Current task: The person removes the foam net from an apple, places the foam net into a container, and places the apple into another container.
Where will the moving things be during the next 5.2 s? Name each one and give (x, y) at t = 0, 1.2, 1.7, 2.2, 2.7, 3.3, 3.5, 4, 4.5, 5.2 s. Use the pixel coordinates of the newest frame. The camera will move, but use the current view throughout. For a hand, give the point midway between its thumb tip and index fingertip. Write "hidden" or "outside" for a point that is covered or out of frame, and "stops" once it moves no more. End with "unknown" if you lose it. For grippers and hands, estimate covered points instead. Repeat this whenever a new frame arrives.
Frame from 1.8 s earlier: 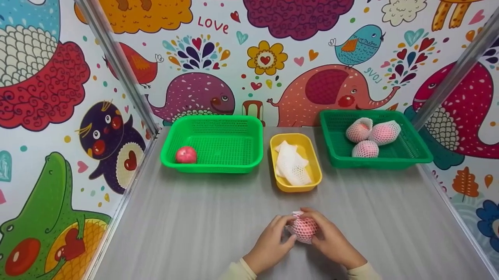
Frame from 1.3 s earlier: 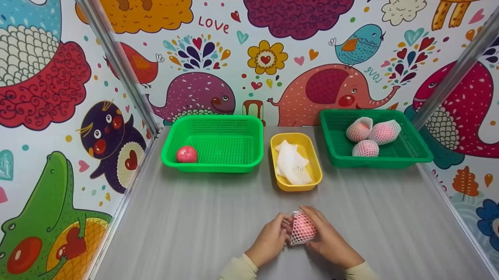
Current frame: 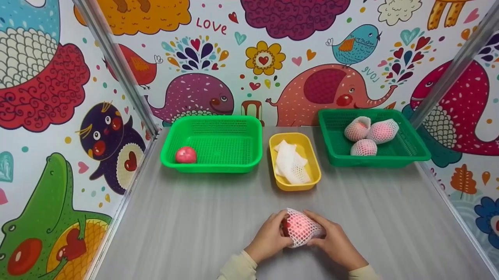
red-yellow apple: (297, 226) (295, 230) (293, 229) (288, 220) (285, 225) stops
white foam net: (302, 228) (309, 230) (312, 228) (317, 221) (319, 216) (327, 180) (320, 168) (304, 153) (294, 161) (293, 161)
right hand: (304, 229) (317, 229) (318, 228) (325, 226) (329, 219) (337, 187) (325, 177) (304, 167) (294, 173) (294, 176)

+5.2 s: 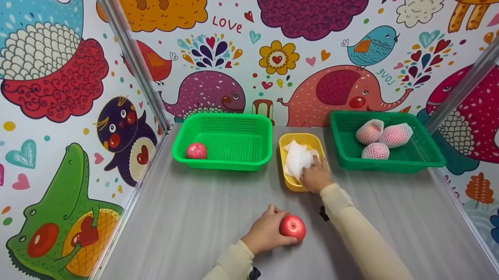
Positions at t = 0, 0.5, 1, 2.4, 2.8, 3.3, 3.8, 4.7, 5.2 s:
red-yellow apple: (292, 228) (297, 231) (295, 224) (243, 146) (232, 140) (224, 147) (222, 150) (221, 151) (218, 153)
left hand: (294, 231) (306, 239) (298, 229) (245, 146) (234, 142) (223, 151) (220, 155) (220, 147) (236, 166)

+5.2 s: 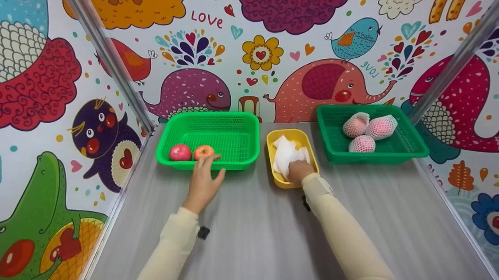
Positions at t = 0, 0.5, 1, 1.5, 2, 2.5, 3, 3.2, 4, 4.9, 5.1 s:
red apple: (362, 145) (362, 145) (362, 145) (358, 145) (359, 144) (367, 142) (369, 143) (369, 142) (373, 139) (361, 135) (355, 139)
white foam net: (362, 144) (362, 144) (362, 144) (356, 145) (357, 144) (365, 143) (367, 143) (367, 142) (372, 138) (361, 134) (356, 138)
left hand: (223, 167) (231, 211) (232, 220) (228, 222) (223, 223) (224, 223) (225, 227) (225, 227) (219, 228) (223, 227) (227, 226)

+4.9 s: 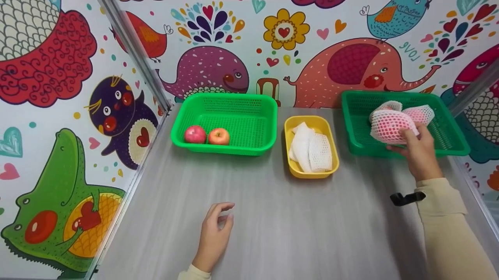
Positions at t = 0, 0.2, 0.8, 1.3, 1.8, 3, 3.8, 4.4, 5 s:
red apple: (391, 128) (384, 132) (363, 166) (341, 189) (302, 216) (305, 217) (302, 217) (298, 216) (294, 216)
white foam net: (392, 126) (385, 131) (362, 165) (341, 188) (302, 215) (308, 216) (306, 216) (305, 217) (310, 217)
left hand: (234, 213) (237, 213) (242, 213) (249, 215) (275, 224) (293, 215) (294, 212) (297, 217) (294, 215)
right hand: (403, 127) (394, 132) (371, 162) (350, 184) (310, 209) (310, 213) (308, 217) (306, 219) (316, 214)

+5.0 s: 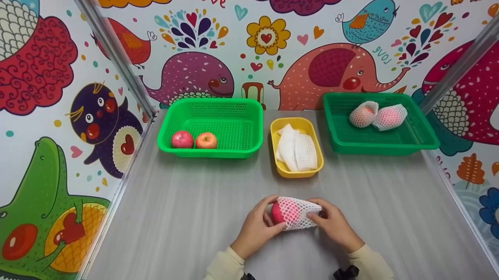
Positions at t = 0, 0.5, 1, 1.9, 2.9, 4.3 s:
red apple: (284, 212) (278, 212) (278, 216) (278, 216) (278, 215) (227, 137)
white foam net: (299, 213) (314, 198) (318, 176) (296, 146) stops
left hand: (283, 213) (280, 215) (282, 223) (282, 226) (282, 222) (229, 136)
right hand: (304, 212) (325, 197) (328, 179) (286, 160) (275, 159) (276, 161)

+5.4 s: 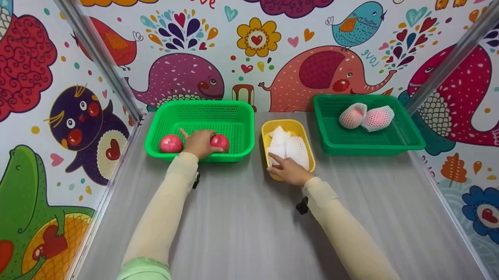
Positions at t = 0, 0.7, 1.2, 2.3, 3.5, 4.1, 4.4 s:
left hand: (219, 143) (215, 177) (217, 217) (234, 238) stops
right hand: (267, 164) (270, 165) (270, 171) (346, 120) (356, 127) (357, 135) (353, 133)

